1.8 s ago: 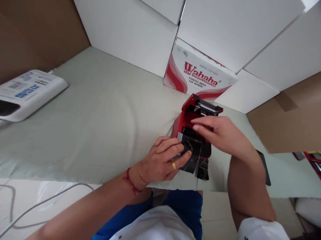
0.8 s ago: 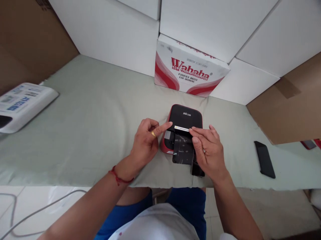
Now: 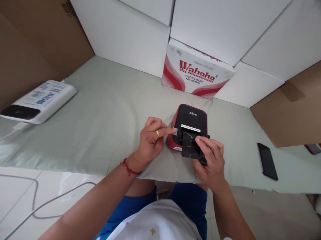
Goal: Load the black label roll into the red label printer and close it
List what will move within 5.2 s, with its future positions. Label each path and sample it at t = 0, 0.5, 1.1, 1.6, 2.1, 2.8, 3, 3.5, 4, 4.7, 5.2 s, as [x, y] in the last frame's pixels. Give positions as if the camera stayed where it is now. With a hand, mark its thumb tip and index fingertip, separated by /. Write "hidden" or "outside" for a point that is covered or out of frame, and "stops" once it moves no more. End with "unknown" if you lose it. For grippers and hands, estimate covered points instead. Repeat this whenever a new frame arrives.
red label printer with black lid: [190, 128] [190, 125] [190, 122] [190, 122] [190, 122] [190, 122] [190, 122] [189, 121] [189, 128] stops
black label roll: [192, 145] [196, 125] [242, 136] [206, 158] stops
black label roll: [203, 161] [203, 161] [203, 161] [203, 161] [199, 163] [192, 137] [189, 140] [185, 139] [189, 133] [189, 133] [186, 139]
left hand: [163, 129]/[178, 131] [168, 130]/[178, 134] [167, 130]/[159, 144] [162, 131]/[175, 128] [164, 132]/[177, 129] [173, 148]/[181, 133] [178, 152]/[186, 143] [175, 147]/[185, 145] [167, 135]/[177, 121] [167, 136]/[178, 130] [170, 129]/[180, 134]
right hand: [196, 155]/[193, 141] [203, 125]/[199, 122] [267, 127]/[266, 132] [220, 158]/[214, 149] [208, 146]/[203, 141] [194, 126]/[188, 127] [193, 128]/[189, 130] [205, 101]/[202, 95] [199, 134]/[191, 128] [199, 140]/[193, 132] [194, 143]/[190, 136]

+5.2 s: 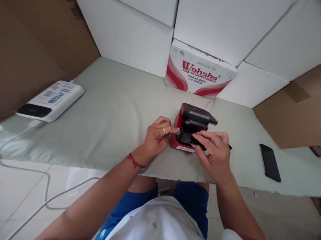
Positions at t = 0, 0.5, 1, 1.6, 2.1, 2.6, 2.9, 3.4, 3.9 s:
black label roll: [230, 147] [230, 147] [230, 147] [217, 152] [209, 133] [190, 142] [188, 140] [194, 144] [194, 144]
black label roll: [188, 137] [216, 113] [222, 138] [198, 156] stops
left hand: [172, 128]/[181, 133] [167, 131]/[174, 127] [168, 126]/[159, 139] [164, 132]/[170, 139] [168, 138]/[177, 132] [177, 149]/[188, 143] [177, 150]/[189, 145] [170, 141]/[184, 131] [165, 127]/[181, 122]
right hand: [195, 142]/[191, 135] [253, 110]/[252, 111] [231, 140]/[227, 138] [221, 142]/[220, 140] [207, 129]/[199, 124] [187, 126]/[189, 131] [198, 107]/[190, 108] [204, 132]/[196, 129] [203, 135]/[195, 130]

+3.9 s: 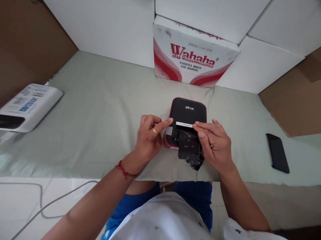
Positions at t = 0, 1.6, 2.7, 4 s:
black label roll: [189, 143] hidden [211, 164] [211, 164]
black label roll: [196, 162] [196, 162] [200, 155] [180, 141]
left hand: [157, 127]/[174, 120] [162, 128]/[150, 144] [164, 131]/[157, 144] [172, 151]/[184, 147]

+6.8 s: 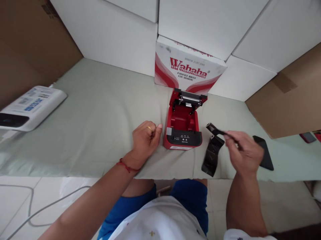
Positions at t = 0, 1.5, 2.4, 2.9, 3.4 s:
black label roll: [213, 155] [197, 124] [183, 133] [183, 138] [187, 140]
black label roll: [217, 131] [204, 145] stops
left hand: [162, 125]/[152, 139] [162, 130]/[162, 135] [167, 149]/[178, 147] [169, 149]/[179, 148] [162, 142]/[177, 133]
right hand: [229, 133]/[226, 130] [198, 125]/[194, 117] [184, 123]/[182, 125] [195, 105]/[189, 107] [198, 132]/[199, 135]

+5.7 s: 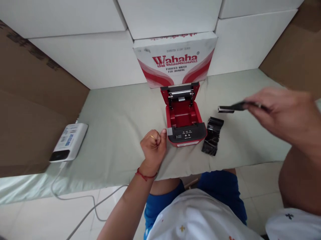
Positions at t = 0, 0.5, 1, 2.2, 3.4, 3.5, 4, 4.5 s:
black label roll: [232, 108] [224, 139] stops
black label roll: [212, 136] [213, 133] hidden [183, 137] [182, 131] [181, 126] [172, 108] hidden
left hand: [163, 130]/[157, 147] [160, 130]/[163, 135] [161, 134]/[164, 126] [173, 147]/[184, 140] [164, 130]/[171, 134] [165, 129]/[171, 135] [161, 133]/[169, 129] [158, 126]/[154, 143]
right hand: [245, 107]/[237, 105] [217, 119]/[214, 117] unknown

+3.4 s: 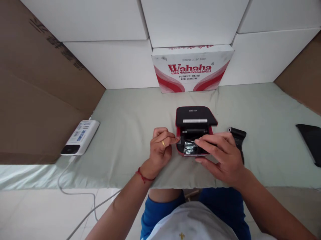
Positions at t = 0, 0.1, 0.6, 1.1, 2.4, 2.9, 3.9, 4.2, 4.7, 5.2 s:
black label roll: [237, 139] [237, 139] [237, 139] [237, 139] [264, 182] [197, 140] [200, 143] [200, 143] [203, 142] [198, 146]
black label roll: [194, 142] [193, 137] [188, 118] hidden [214, 162] stops
left hand: [173, 136]/[180, 142] [173, 136]/[179, 143] [169, 140]/[178, 137] [167, 132]/[160, 149] [170, 142]/[182, 138] [175, 151]/[181, 137] [172, 145]/[174, 128] [167, 137]/[182, 129] [169, 140]/[182, 136] [170, 138]/[181, 141]
right hand: [197, 155]/[194, 143] [199, 149]/[195, 140] [205, 113]/[196, 114] unknown

